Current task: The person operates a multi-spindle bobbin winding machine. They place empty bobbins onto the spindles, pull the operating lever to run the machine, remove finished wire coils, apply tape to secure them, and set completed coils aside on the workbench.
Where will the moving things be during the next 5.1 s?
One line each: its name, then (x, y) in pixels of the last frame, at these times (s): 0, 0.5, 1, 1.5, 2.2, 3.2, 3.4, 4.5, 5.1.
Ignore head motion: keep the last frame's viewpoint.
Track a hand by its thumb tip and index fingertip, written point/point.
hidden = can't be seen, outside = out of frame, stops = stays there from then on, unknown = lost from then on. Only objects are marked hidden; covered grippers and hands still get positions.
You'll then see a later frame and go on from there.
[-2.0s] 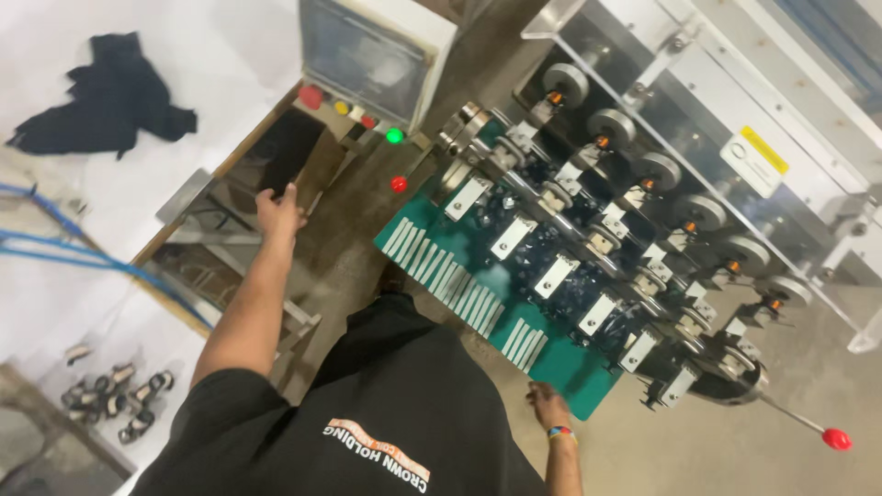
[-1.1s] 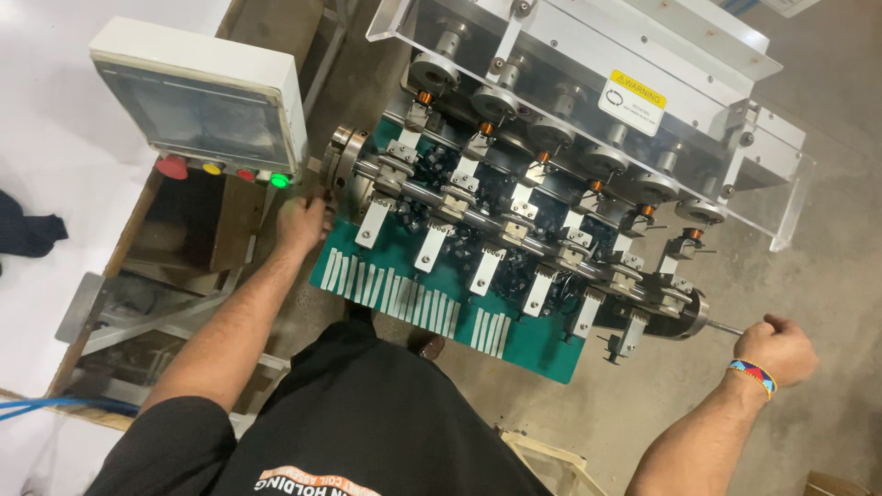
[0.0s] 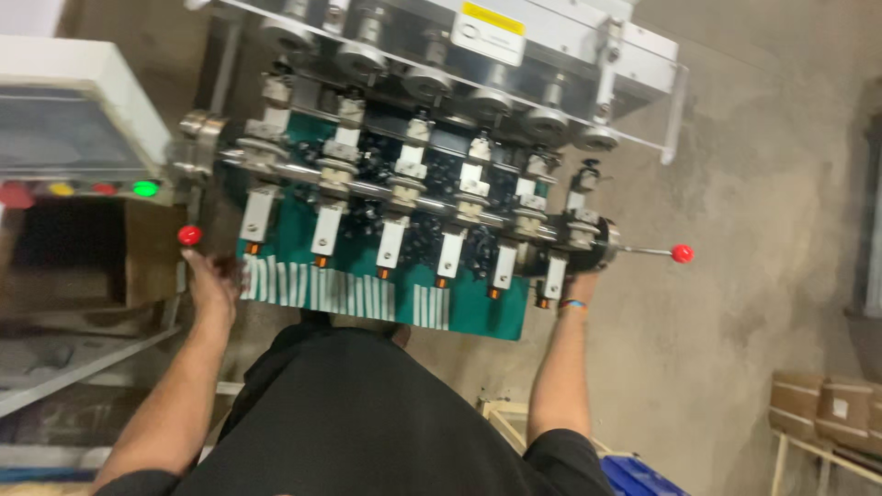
black-handled scissors: hidden hidden hidden (462, 308) (372, 327) (473, 313) (486, 315) (715, 237) (648, 233)
left hand: (184, 237)/(242, 247) (306, 345)/(296, 344) (305, 348)/(298, 347) (285, 339)/(277, 339) (268, 322)/(266, 324) (354, 324)/(346, 327) (367, 326)/(358, 331) (626, 205)/(615, 201) (626, 190)/(614, 190)
right hand: (591, 243)/(588, 237) (463, 314)/(466, 306) (495, 235)/(503, 232) (450, 303)/(466, 302) (362, 333)/(381, 319) (476, 327)/(481, 309) (490, 328)/(494, 312) (710, 260)/(723, 220) (656, 240)/(657, 215)

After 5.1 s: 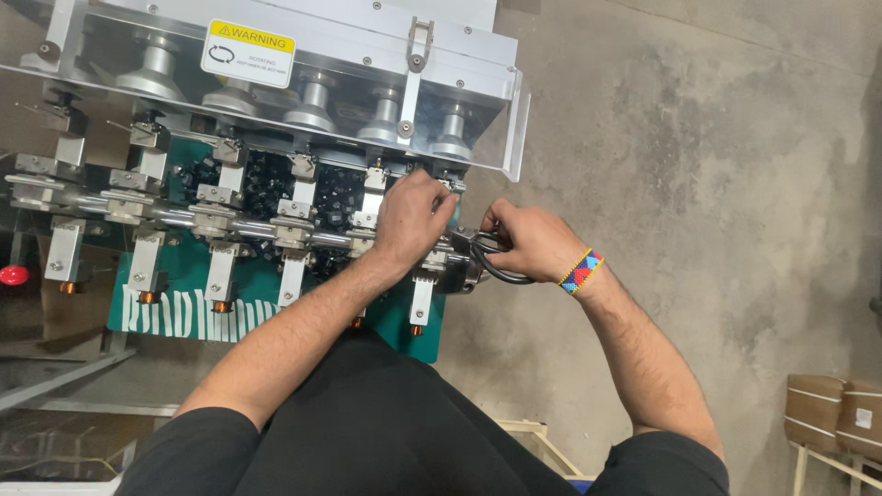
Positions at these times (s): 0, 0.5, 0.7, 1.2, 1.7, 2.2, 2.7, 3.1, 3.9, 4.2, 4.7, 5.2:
black-handled scissors: (482, 249) (481, 271) (446, 245) (408, 241) (339, 224) (305, 215) (233, 204) (176, 185) (34, 173) (28, 182) (322, 338) hidden
left hand: (454, 202)/(444, 202) (416, 212)/(405, 212) (369, 196)/(356, 197) (342, 193)/(332, 195) (313, 173)/(304, 179) (223, 159)/(208, 162) (214, 148)/(210, 154) (111, 136)/(100, 137) (27, 119)/(15, 120) (27, 114)/(20, 116) outside (257, 340)/(267, 313)
right hand: (488, 258)/(494, 228) (478, 303)/(494, 248) (441, 282)/(462, 225) (408, 267)/(422, 217) (345, 240)/(352, 200) (302, 261)/(330, 194) (244, 226)/(249, 182) (177, 230)/(200, 165) (45, 212)/(58, 141) (47, 210)/(44, 161) (308, 346)/(322, 334) (356, 268)/(369, 253)

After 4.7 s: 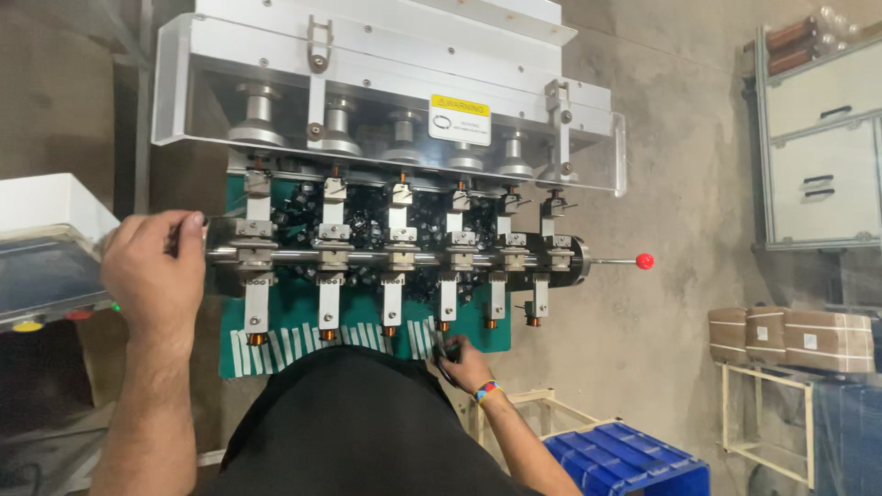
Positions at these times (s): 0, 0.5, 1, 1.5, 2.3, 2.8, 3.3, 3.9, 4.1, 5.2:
copper coil on black bobbin: (535, 321) (535, 321) (507, 328) (484, 334) (449, 395) (409, 384) (427, 355) (476, 411) (430, 354) (428, 364)
left hand: (195, 218)/(191, 221) (482, 353)/(469, 331) (575, 327)/(572, 320) (491, 358)/(486, 358) (455, 423)/(468, 399) (414, 405)/(417, 379) (429, 374)/(425, 357) (480, 425)/(481, 410) (439, 374)/(434, 360) (434, 386)/(425, 368)
right hand: (437, 356)/(443, 344) (466, 282)/(476, 268) (487, 379)/(486, 368) (527, 318)/(509, 320) (459, 380)/(460, 417) (438, 405)/(436, 401) (433, 403)/(425, 419) (493, 344)/(484, 355) (487, 366)/(480, 378) (425, 420)/(417, 420)

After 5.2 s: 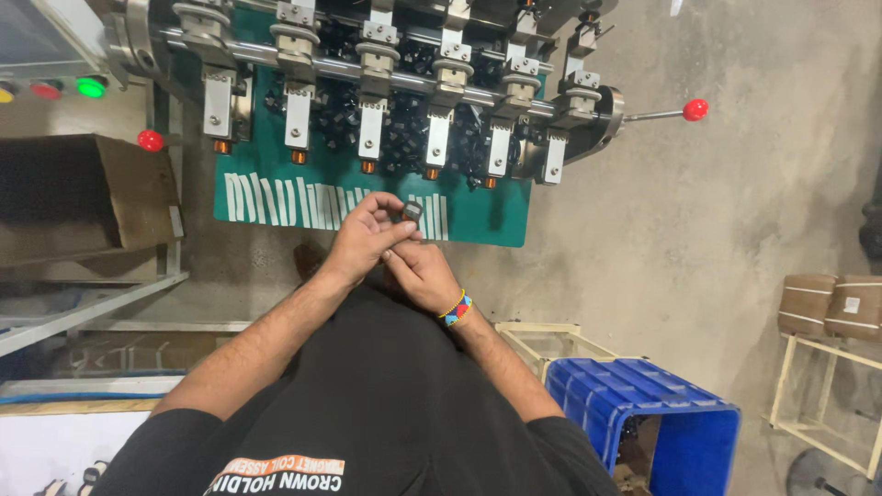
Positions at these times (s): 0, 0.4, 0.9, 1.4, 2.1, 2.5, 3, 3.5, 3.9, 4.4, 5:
copper coil on black bobbin: (411, 212) (378, 221) (401, 243) (420, 229) (384, 219) (401, 215) (424, 221) (432, 228) (429, 225) (405, 235) (505, 214)
white tape strip: (445, 216) (445, 216) (448, 219) (433, 264) (393, 244) (406, 223) (431, 220) (434, 229) hidden hidden hidden
left hand: (407, 224)/(400, 206) (391, 233)/(374, 211) (418, 257)/(400, 227) (423, 250)/(431, 212) (375, 231)/(378, 207) (385, 218)/(393, 206) (429, 236)/(431, 199) (449, 246)/(445, 197) (439, 233)/(421, 194) (396, 242)/(382, 203) (516, 172)/(509, 147)
right hand: (389, 254)/(383, 258) (457, 222)/(463, 203) (446, 195)/(448, 190) (430, 233)/(430, 217) (398, 235)/(392, 254) (414, 224)/(415, 222) (451, 207)/(450, 199) (461, 226)/(461, 221) (445, 244)/(448, 222) (409, 238)/(412, 223) (453, 245)/(454, 234)

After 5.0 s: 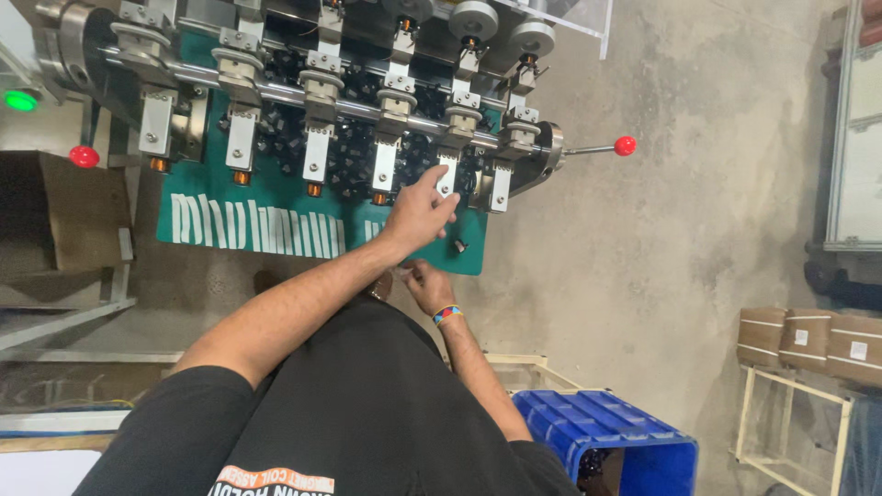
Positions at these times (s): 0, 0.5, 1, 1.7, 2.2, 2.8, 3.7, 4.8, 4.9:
copper coil on black bobbin: (441, 201) (413, 245) (373, 270) (339, 256) (381, 236) (335, 251) (314, 258) (372, 254) (363, 250)
white tape strip: (390, 236) (390, 236) (390, 236) (390, 236) (390, 236) (390, 236) (381, 241) (379, 277) (371, 257)
left hand: (457, 201)/(452, 177) (412, 250)/(411, 248) (360, 280)/(371, 260) (332, 270)/(342, 237) (376, 248)/(372, 228) (341, 263)/(327, 241) (313, 270)/(308, 249) (364, 268)/(372, 244) (358, 260)/(362, 237)
right hand: (404, 273)/(406, 263) (448, 232)/(438, 221) (383, 255)/(376, 277) (353, 261)/(356, 259) (361, 268)/(356, 286) (383, 221)/(388, 207) (374, 222)/(385, 216) (381, 263)/(385, 253) (374, 270)/(376, 268)

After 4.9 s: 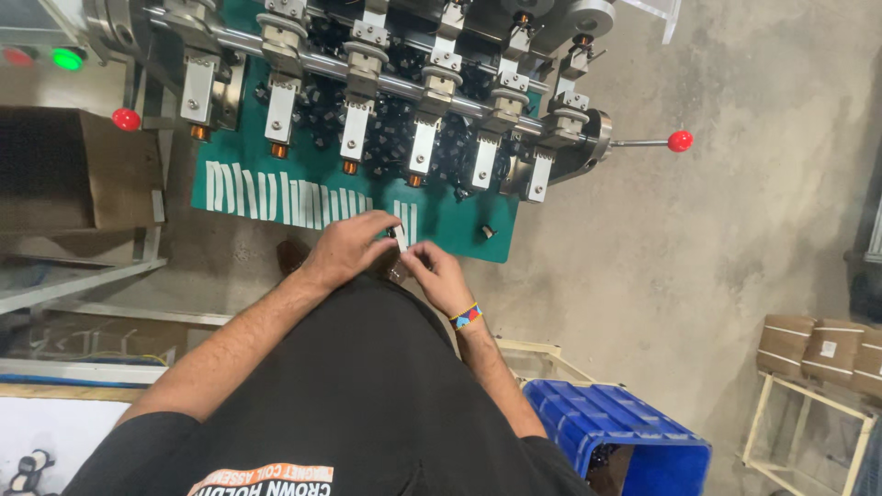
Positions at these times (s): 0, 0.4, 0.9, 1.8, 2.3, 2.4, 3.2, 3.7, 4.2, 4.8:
copper coil on black bobbin: (395, 234) (377, 224) (386, 226) (441, 250) (455, 231) (456, 230) (462, 224) stops
copper coil on black bobbin: (415, 180) (415, 180) (415, 180) (415, 180) (415, 180) (415, 180) (375, 231) (408, 247) (408, 215) (357, 230)
white tape strip: (402, 241) (380, 234) (385, 224) hidden hidden hidden hidden hidden hidden hidden
left hand: (390, 244)/(395, 221) (363, 227)/(376, 222) (373, 241)/(386, 201) (437, 232)/(426, 209) (452, 216)/(454, 211) (421, 214)/(424, 210) (362, 237)/(374, 217) (401, 256)/(410, 233) (406, 228)/(396, 211) (360, 247)/(352, 214)
right hand: (404, 254)/(405, 252) (387, 227)/(389, 223) (405, 222)/(400, 213) (441, 250)/(442, 238) (439, 232)/(447, 221) (432, 226)/(435, 210) (393, 216)/(380, 258) (432, 226)/(430, 228) (391, 258)/(388, 275) (401, 213)/(405, 211)

